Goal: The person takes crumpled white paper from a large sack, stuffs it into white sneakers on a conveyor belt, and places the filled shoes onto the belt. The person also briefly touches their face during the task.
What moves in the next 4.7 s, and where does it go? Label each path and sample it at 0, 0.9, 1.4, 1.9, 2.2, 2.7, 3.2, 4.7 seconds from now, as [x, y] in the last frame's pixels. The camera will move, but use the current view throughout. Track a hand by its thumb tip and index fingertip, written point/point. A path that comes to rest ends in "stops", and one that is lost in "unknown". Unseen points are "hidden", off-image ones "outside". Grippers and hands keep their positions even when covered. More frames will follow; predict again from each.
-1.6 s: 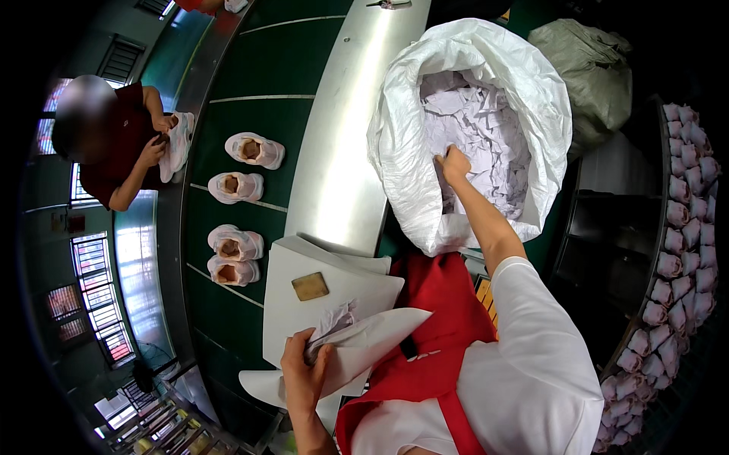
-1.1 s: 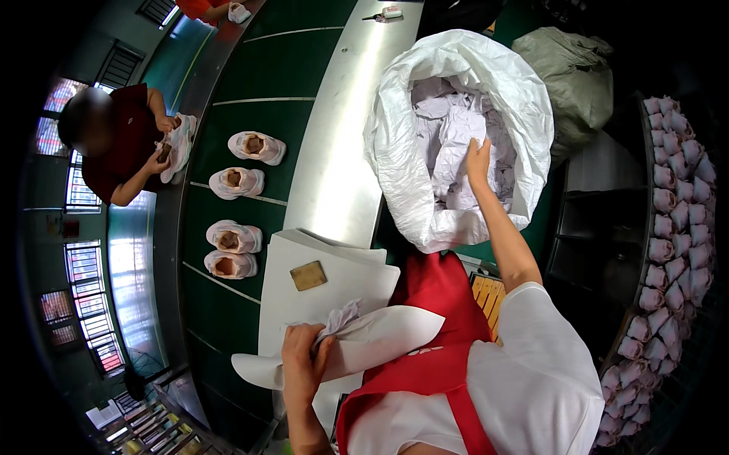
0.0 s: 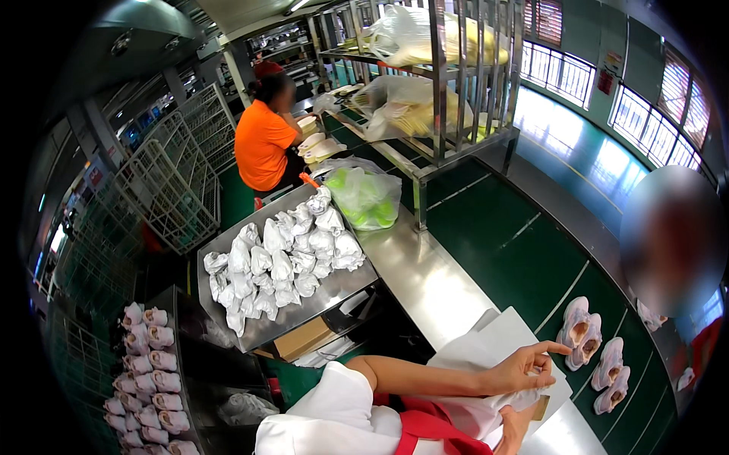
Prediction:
white paper sheet wrapped around scraps: [507, 404] [494, 413] [537, 410] [550, 380] [556, 367] [581, 354] hidden hidden
pinkish-white sneaker: [573, 324] [573, 324] [573, 324] [573, 324] [573, 324] [583, 334] [586, 333] [623, 344]
left hand: [550, 385]/[568, 353] [549, 357]/[549, 385] [548, 391]/[548, 397] [568, 370]/[563, 367] [583, 342]/[571, 356] [590, 337]/[594, 327] [591, 334]/[595, 330] [454, 378]/[477, 365]
right hand: [505, 400]/[538, 370] [496, 421]/[502, 409] [526, 415]/[557, 400] [525, 389]/[555, 381] [540, 377]/[566, 371] [577, 363]/[591, 358] [577, 343]/[578, 344] outside

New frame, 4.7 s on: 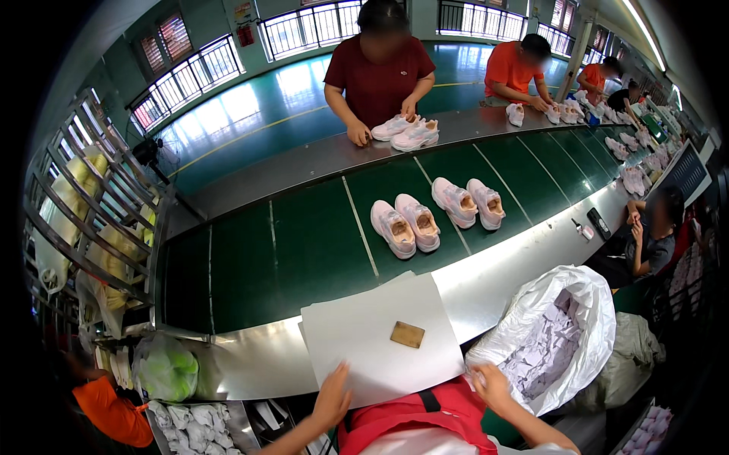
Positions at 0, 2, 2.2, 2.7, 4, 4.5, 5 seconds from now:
small brown rectangular block: [407, 334] [407, 334] [407, 334] [407, 334] [390, 344] [394, 349] [394, 349]
left hand: [353, 390]/[347, 366] [344, 366]/[337, 344] [343, 365]/[336, 344] [343, 366]/[336, 344] [361, 393]/[355, 368] outside outside

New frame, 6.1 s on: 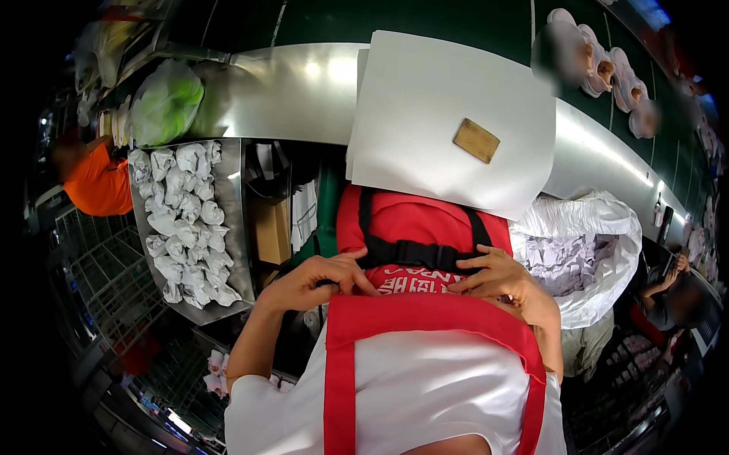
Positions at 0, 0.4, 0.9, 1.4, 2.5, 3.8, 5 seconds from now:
left hand: [347, 293]/[349, 297] [410, 262]/[425, 239] [410, 246]/[421, 234] [409, 241]/[417, 226] [409, 248]/[422, 222] [395, 315]/[424, 303] [411, 251]/[414, 230]
right hand: [478, 301]/[472, 296] [446, 256]/[443, 239] [440, 252]/[444, 235] [442, 250]/[445, 233] [435, 248]/[444, 234] [446, 266]/[453, 242] [439, 251]/[444, 231]

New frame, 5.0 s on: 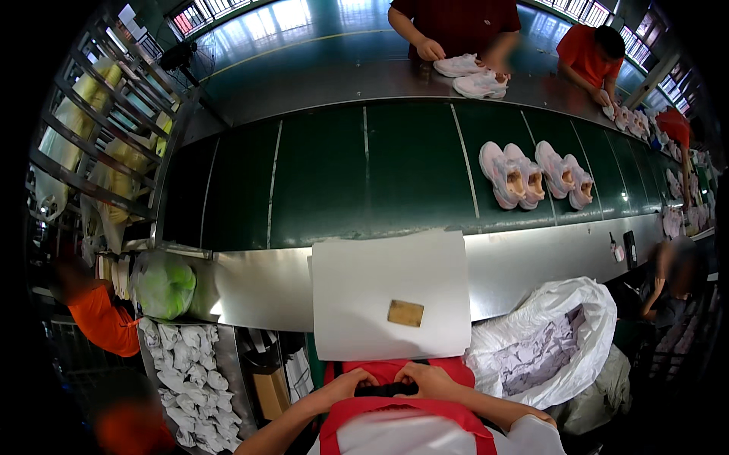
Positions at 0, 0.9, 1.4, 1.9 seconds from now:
left hand: [376, 402]/[376, 386] [378, 374]/[382, 371] stops
right hand: [397, 397]/[399, 382] [418, 335]/[402, 333] unknown

